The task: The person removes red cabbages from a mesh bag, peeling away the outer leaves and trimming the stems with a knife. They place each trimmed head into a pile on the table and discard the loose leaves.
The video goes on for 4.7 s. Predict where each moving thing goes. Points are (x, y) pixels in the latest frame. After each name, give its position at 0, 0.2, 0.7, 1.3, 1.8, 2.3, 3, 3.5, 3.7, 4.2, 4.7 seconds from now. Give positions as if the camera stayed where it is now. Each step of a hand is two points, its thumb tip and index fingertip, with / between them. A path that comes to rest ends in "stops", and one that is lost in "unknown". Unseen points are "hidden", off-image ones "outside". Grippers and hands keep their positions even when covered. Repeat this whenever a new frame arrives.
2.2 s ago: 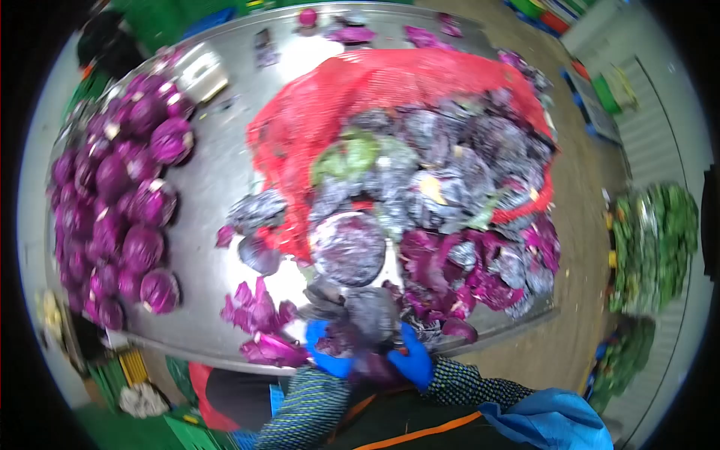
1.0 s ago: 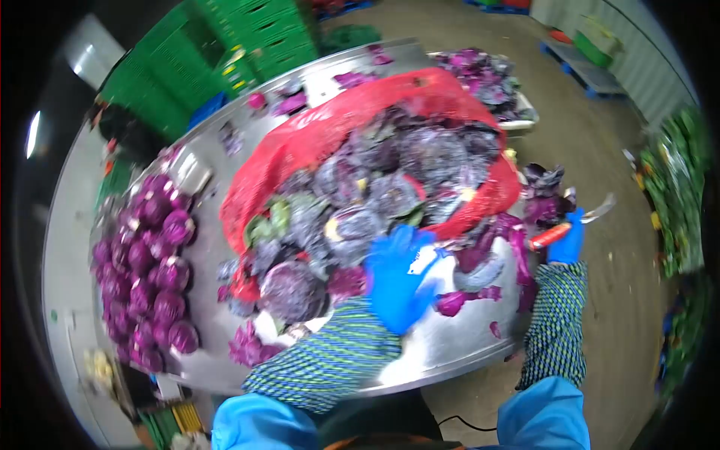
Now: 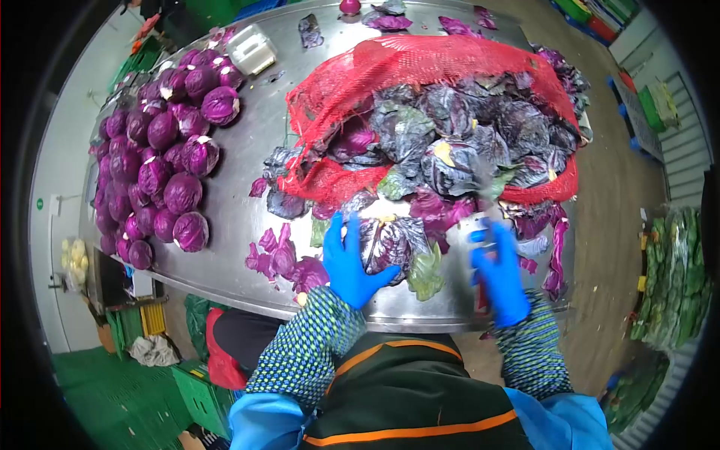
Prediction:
curved knife with red handle: (486, 231) (445, 230) (423, 248) (402, 229) (384, 233) (393, 228) (384, 234) (390, 232) (407, 219) (382, 231) (397, 220)
red cabbage head: (386, 247) (390, 263) (407, 246) (372, 250) (373, 254) (374, 253) (378, 255) (379, 251) (380, 249) (380, 256) (376, 270)
large cupped purple cabbage leaf: hidden hidden hidden hidden (373, 210) (373, 210) (373, 210) (373, 210) (379, 202) (316, 165) (316, 165)
left hand: (392, 275)/(367, 226) (390, 290)/(373, 232) (416, 263)/(385, 216) (364, 276)/(342, 223) (365, 266)/(346, 228) (364, 270)/(346, 225) (388, 262)/(353, 224) (386, 255)/(351, 223) (387, 258)/(351, 225) (391, 260)/(353, 227) (389, 288)/(347, 248)
right hand: (478, 246)/(482, 224) (440, 262)/(446, 230) (432, 271)/(436, 256) (402, 245)/(406, 223) (381, 273)/(387, 233) (382, 265)/(390, 227) (412, 261)/(398, 240) (418, 258)/(404, 236) (423, 240)/(412, 216) (412, 256)/(398, 235) (404, 217)/(400, 202)

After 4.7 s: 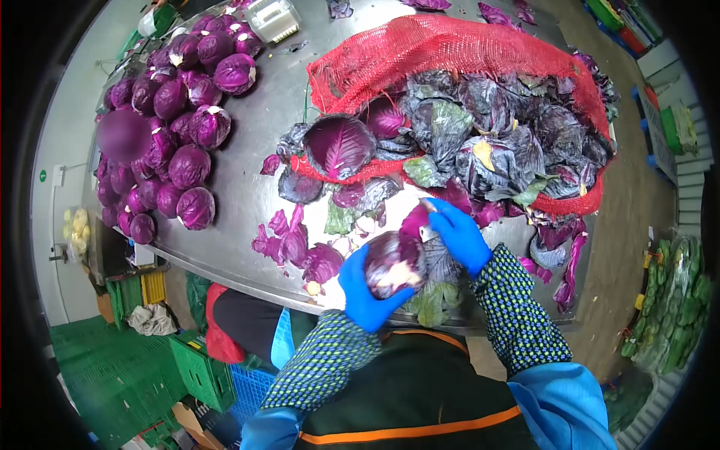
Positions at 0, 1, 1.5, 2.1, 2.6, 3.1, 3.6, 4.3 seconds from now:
curved knife with red handle: (425, 219) (460, 199) (429, 193) (437, 218) (450, 234) (443, 202) (434, 234) (452, 197)
red cabbage head: (394, 265) (397, 242) (410, 233) (398, 259) (405, 248) (413, 253) (414, 244) (394, 254)
left hand: (408, 290)/(368, 245) (407, 283)/(383, 215) (427, 257)/(388, 210) (395, 282)/(373, 243) (401, 266)/(385, 237) (408, 278)/(406, 225) (425, 274)/(398, 212) (410, 303)/(353, 234)
right hand: (432, 215)/(428, 198) (452, 221)/(456, 201) (437, 209)/(432, 201) (424, 238)/(434, 205) (437, 238)/(440, 228) (436, 229)/(436, 218) (451, 267)/(446, 239) (445, 226)/(449, 220)

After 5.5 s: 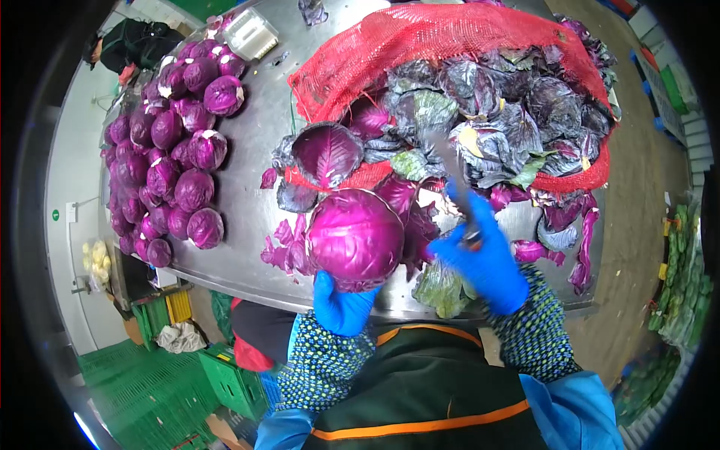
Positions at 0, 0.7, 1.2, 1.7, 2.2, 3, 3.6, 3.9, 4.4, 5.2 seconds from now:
curved knife with red handle: (459, 191) (437, 241) (448, 235) (441, 239) (440, 239) (474, 246) (462, 236) (454, 230) (438, 217) (418, 218)
red cabbage head: (356, 237) (392, 258) (404, 261) (406, 261) (412, 260) (401, 258) (407, 257) (397, 269) (372, 263) (374, 268)
left hand: (315, 270)/(340, 229) (412, 290)/(367, 238) (424, 289)/(379, 236) (427, 287)/(381, 236) (435, 288)/(386, 237) (414, 286)/(369, 233) (426, 282)/(383, 232) (410, 304)/(372, 245) (408, 299)/(360, 271) (403, 305)/(340, 257)
right hand: (440, 244)/(456, 188) (424, 274)/(428, 253) (433, 268)/(439, 254) (448, 276)/(449, 247) (441, 266)/(448, 248) (467, 276)/(477, 251) (439, 235)/(432, 208) (424, 227)/(428, 218) (426, 264)/(421, 247) (409, 263)/(417, 231)

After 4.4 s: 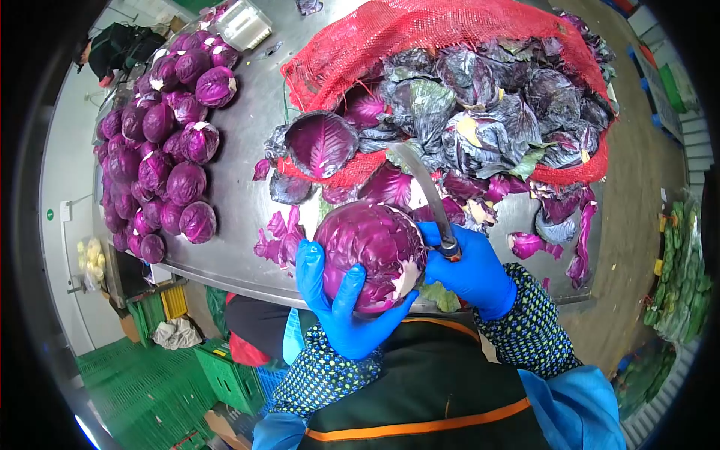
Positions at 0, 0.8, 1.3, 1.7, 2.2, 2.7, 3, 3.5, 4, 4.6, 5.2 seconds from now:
curved knife with red handle: (436, 208) (415, 209) (442, 206) (470, 227) (468, 211) (457, 239) (412, 279) (539, 164) (497, 235) (415, 264) (453, 215)
red cabbage head: (369, 256) (370, 261) (375, 258) (367, 253) (360, 256) (359, 249) (352, 245) (342, 255) (363, 247) (378, 295) (379, 283)
left hand: (406, 293)/(357, 265) (401, 299)/(335, 250) (403, 298)/(326, 239) (398, 284)/(316, 232) (368, 286)/(311, 238) (341, 268)/(321, 235) (325, 263)/(315, 235) (296, 259)/(342, 228) (319, 268)/(351, 233) (393, 335)/(372, 258) (402, 325)/(353, 252)
right hand: (424, 257)/(418, 239) (407, 255)/(415, 222) (432, 256)/(425, 228) (456, 261)/(450, 235) (437, 240)/(442, 217) (433, 250)/(428, 203) (412, 287)/(406, 276) (491, 186)/(500, 166) (424, 275)/(433, 249) (417, 290)/(399, 247) (457, 270)/(440, 235)

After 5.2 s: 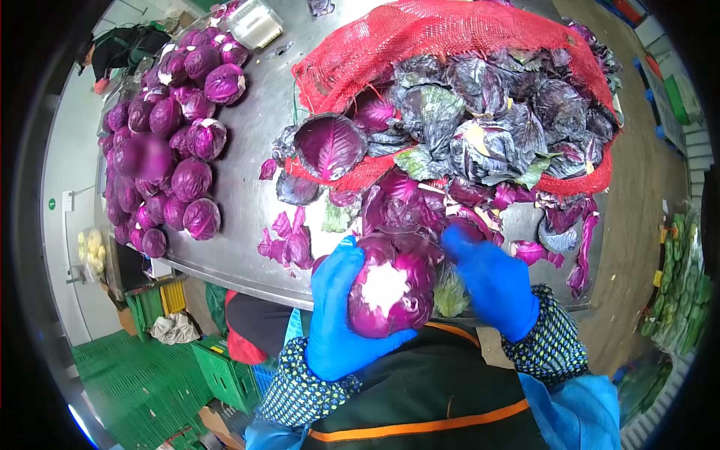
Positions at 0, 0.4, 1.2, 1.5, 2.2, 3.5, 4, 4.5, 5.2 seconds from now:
curved knife with red handle: (460, 222) (479, 197) (442, 252) (412, 244) (410, 240) (418, 230) (461, 209) (441, 227) (423, 269)
red cabbage head: (386, 287) (390, 297) (371, 268) (393, 269) (387, 272) (355, 279) (366, 292) (389, 266) (380, 308)
left hand: (407, 329)/(363, 255) (403, 343)/(349, 263) (379, 302)/(333, 233) (411, 297)/(372, 242) (401, 302)/(366, 251) (389, 316)/(316, 268) (386, 341)/(323, 260) (412, 321)/(343, 240) (380, 360)/(355, 273)
right hand: (462, 276)/(447, 241) (458, 224)/(460, 227) (414, 279)/(412, 231) (444, 282)/(434, 252) (408, 257)/(422, 224) (399, 270)/(392, 242) (439, 238)/(441, 226) (431, 271)/(425, 232) (418, 307)/(404, 259)

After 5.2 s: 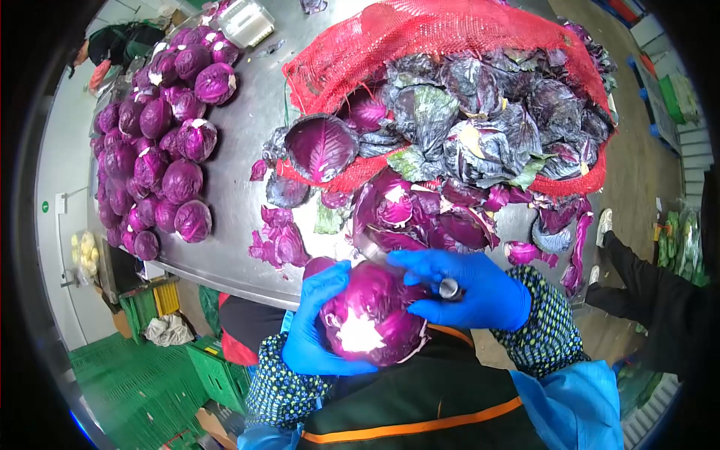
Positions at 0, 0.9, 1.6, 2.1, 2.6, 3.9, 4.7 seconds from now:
curved knife with red handle: (416, 276) (347, 248) (317, 295) (520, 262) hidden (494, 195) (419, 235)
red cabbage head: (374, 314) (329, 271) (312, 279) (176, 233) (151, 248) (157, 238) (157, 238)
red cabbage head: (478, 150) (478, 150) (478, 150) (478, 150) (478, 150) (443, 259) (405, 230)
left hand: (375, 365)/(347, 279) (309, 293)/(309, 246) (350, 290)/(344, 260) (238, 237)/(220, 200) (139, 262)/(154, 259) (452, 321)/(457, 207) (422, 257)/(374, 205)
right hand: (411, 313)/(397, 265) (370, 299)/(357, 256) (353, 316)/(329, 274) (493, 250)/(489, 235) (406, 227)/(411, 225) (480, 250)/(460, 207) (433, 267)/(441, 259)

